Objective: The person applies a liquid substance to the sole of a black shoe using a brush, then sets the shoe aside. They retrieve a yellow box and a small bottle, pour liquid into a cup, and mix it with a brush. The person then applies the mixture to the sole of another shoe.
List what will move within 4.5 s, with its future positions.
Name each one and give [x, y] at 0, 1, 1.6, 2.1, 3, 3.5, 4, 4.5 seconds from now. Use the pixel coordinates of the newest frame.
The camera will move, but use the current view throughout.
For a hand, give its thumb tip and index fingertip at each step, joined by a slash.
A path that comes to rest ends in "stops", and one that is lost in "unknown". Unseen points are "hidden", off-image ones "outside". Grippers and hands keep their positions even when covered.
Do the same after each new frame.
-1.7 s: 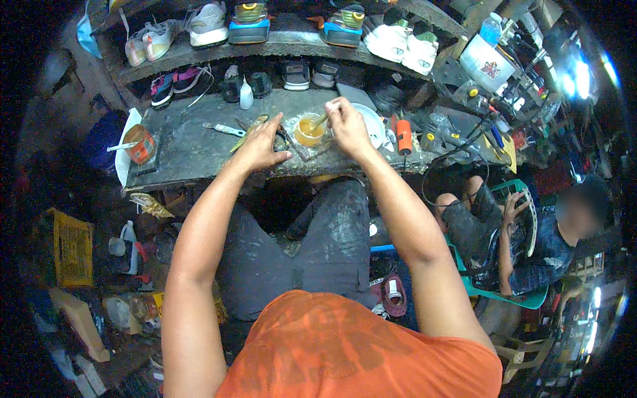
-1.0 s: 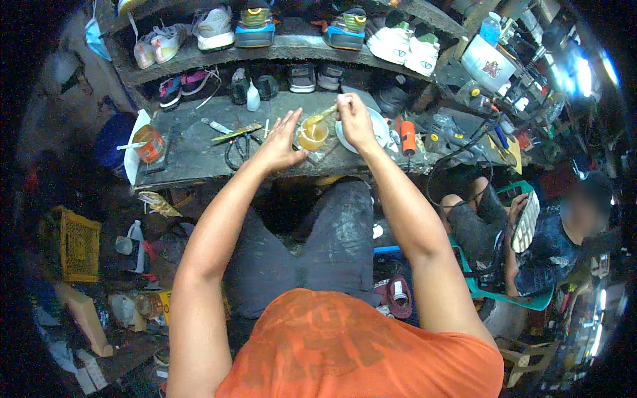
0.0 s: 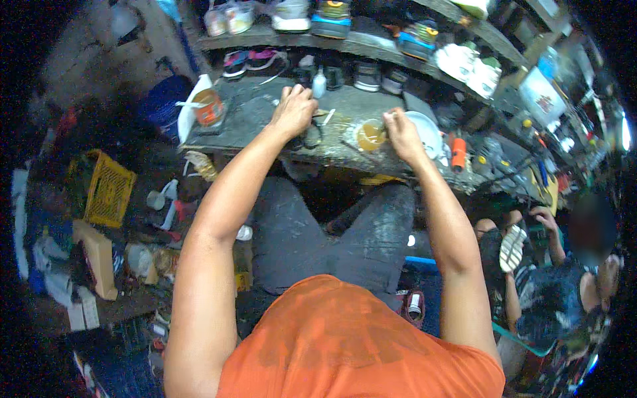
left hand: [309, 112]/[310, 110] [371, 153]/[361, 117] [376, 155]/[367, 123] [374, 155]/[364, 111] stops
right hand: [389, 111]/[390, 112] [396, 108]/[396, 112] [395, 110]/[395, 113] [407, 113]/[401, 116] [389, 107]/[394, 110] [394, 113]/[394, 122] [403, 116]/[399, 122] [404, 120]/[400, 123]

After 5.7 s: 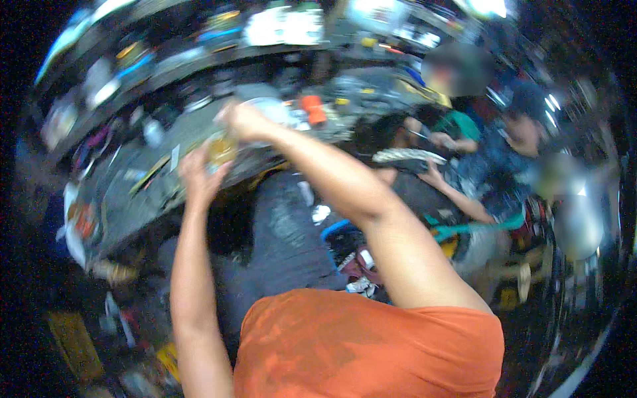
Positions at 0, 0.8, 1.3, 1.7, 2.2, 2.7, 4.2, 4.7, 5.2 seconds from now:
pale glue-crusted mixing brush: hidden [214, 131] [211, 130] [216, 128] [224, 126] [228, 135] [240, 140] [257, 144] [256, 150]
left hand: [228, 165]/[209, 141] [216, 164]/[197, 142] [214, 163]/[194, 145] [220, 162]/[203, 144] [228, 164]/[209, 145] stops
right hand: [213, 123]/[222, 124] [222, 113]/[227, 118] [211, 116]/[218, 119] [220, 116]/[221, 116] [218, 113]/[228, 116] [228, 118]/[231, 122] [259, 143]/[254, 138] [281, 149]/[273, 142] [279, 159]/[271, 150]

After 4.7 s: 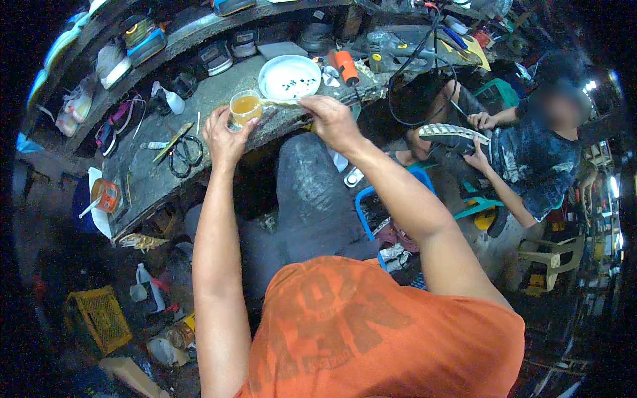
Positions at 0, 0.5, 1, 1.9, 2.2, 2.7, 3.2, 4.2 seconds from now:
pale glue-crusted mixing brush: [285, 102] [284, 108] [303, 98] [382, 62] [372, 76] stops
left hand: [255, 121]/[233, 110] [253, 123]/[230, 110] [251, 126]/[231, 110] [239, 182]/[234, 166] [259, 206]/[258, 201] [254, 200]/[253, 196] [246, 195]/[248, 199] [251, 197]/[249, 200]
right hand: [310, 107]/[301, 99] [309, 117]/[299, 108] [315, 109]/[309, 101] [386, 76]/[390, 72] [404, 76]/[417, 75] [524, 97]/[529, 104] [340, 169]/[335, 170] [315, 198]/[310, 197]

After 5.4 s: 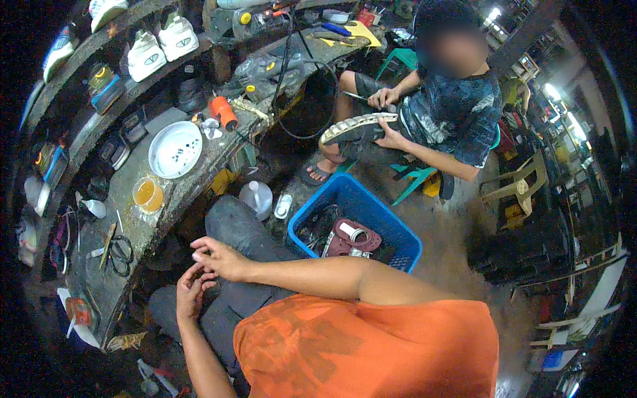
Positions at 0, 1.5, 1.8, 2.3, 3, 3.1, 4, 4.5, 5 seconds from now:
left hand: [199, 274]/[203, 268] [195, 266]/[199, 266] [193, 265]/[191, 265] [174, 257]/[176, 248] [150, 271]/[155, 277] [145, 276]/[151, 285] [163, 352]/[162, 348] [149, 339]/[159, 339] [197, 324]/[176, 315]
right hand: [195, 258]/[191, 250] [190, 259]/[191, 241] [201, 239]/[197, 244] [201, 230]/[184, 232] [170, 243]/[155, 252] [161, 247]/[149, 257] [147, 273]/[143, 289] [123, 95]/[117, 96] unknown

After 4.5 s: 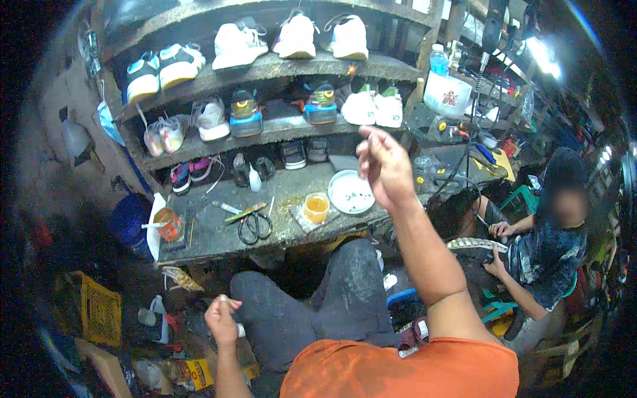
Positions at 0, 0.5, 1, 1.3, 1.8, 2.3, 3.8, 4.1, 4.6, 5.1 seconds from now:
black lace-up boot: hidden outside outside outside [424, 39] [283, 220] [273, 310] [254, 311] [241, 329] [258, 326]
left hand: [224, 297]/[231, 304] [262, 318]/[249, 300] [283, 330]/[259, 310] [275, 313]/[254, 293] [259, 286]/[249, 274] [250, 237]/[227, 198] [261, 286]/[238, 278] [239, 291]/[223, 283] [230, 306]/[201, 284] [250, 302]/[225, 279]
right hand: [371, 136]/[360, 130] outside/[383, 2] outside [425, 17]/[410, 17] [451, 91]/[442, 80] [356, 252]/[343, 242] [276, 310]/[267, 296] [346, 296]/[343, 281] [246, 213]/[245, 208] [250, 214]/[243, 212]

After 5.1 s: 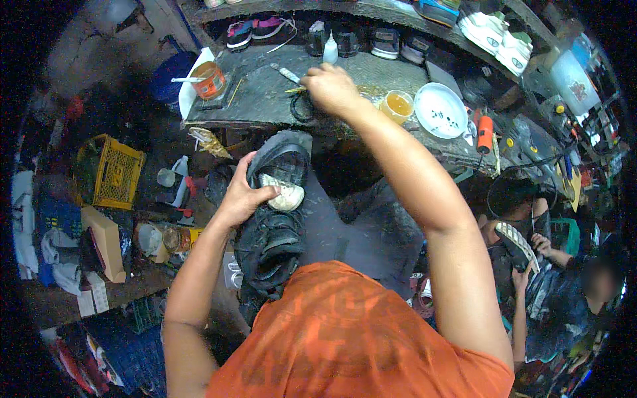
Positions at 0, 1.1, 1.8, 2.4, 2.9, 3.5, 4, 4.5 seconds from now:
olive-yellow handled brush: [304, 90] [437, 153] [419, 95] [439, 92] [362, 182] [327, 199] [329, 192] [327, 201]
black lace-up boot: [275, 219] [264, 213] [275, 204] [297, 231] [291, 238] [291, 241] [288, 239] [285, 240]
left hand: [277, 189]/[257, 153] [265, 182]/[259, 156] [276, 177]/[276, 148] [305, 199]/[302, 170] [300, 204]/[301, 181] [303, 213]/[304, 181] [301, 211]/[304, 185] [294, 210]/[303, 187]
right hand: [313, 88]/[305, 84] [442, 156]/[439, 140] [415, 96]/[417, 89] [438, 98]/[436, 95] [364, 187]/[366, 176] [336, 212]/[333, 203] [340, 202]/[340, 196] [330, 211]/[330, 205]

